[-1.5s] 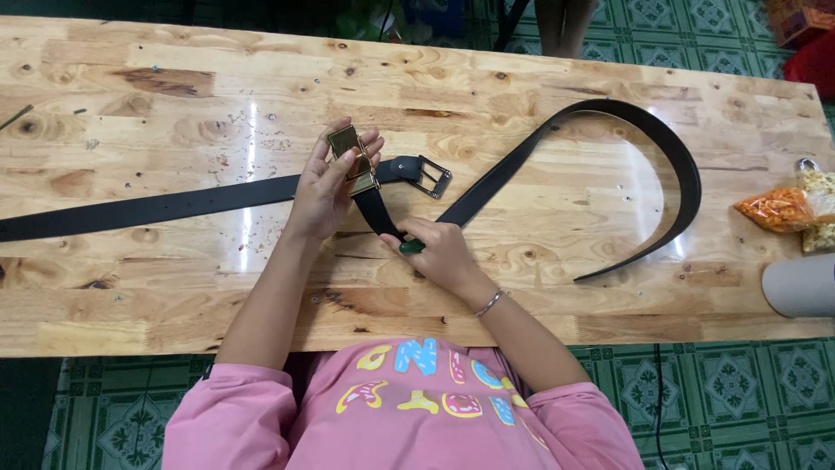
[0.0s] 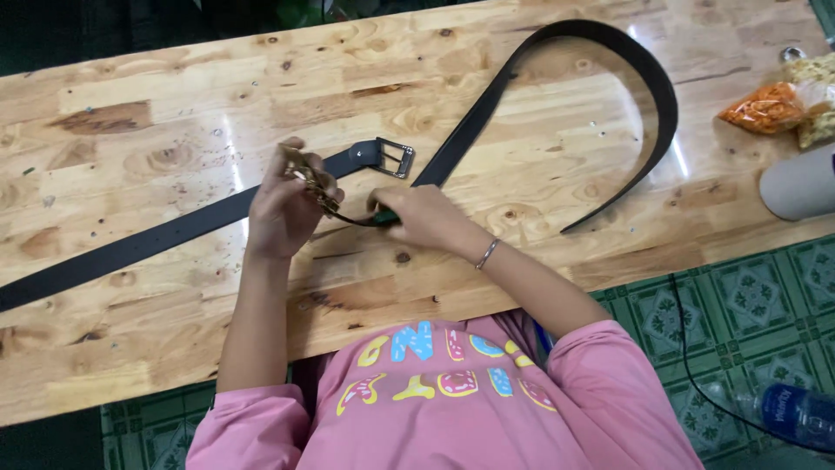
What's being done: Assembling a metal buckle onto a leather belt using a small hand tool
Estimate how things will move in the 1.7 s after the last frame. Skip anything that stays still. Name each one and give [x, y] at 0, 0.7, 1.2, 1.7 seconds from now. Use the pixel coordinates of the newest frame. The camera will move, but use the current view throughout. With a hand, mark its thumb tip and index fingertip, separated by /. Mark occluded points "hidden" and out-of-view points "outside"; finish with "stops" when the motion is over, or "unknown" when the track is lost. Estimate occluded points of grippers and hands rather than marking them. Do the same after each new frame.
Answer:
black leather belt with gold buckle: [502, 78] [493, 101] [504, 74] [519, 69]
small green hand tool: [385, 217] [424, 168] [473, 124] [485, 127]
left hand: [304, 181]/[301, 141] [239, 266]/[272, 304] [380, 314]/[359, 306] [335, 281]/[317, 269]
right hand: [386, 231]/[376, 205] [414, 215]/[412, 170] [463, 143]/[462, 127] [472, 141]/[473, 128]

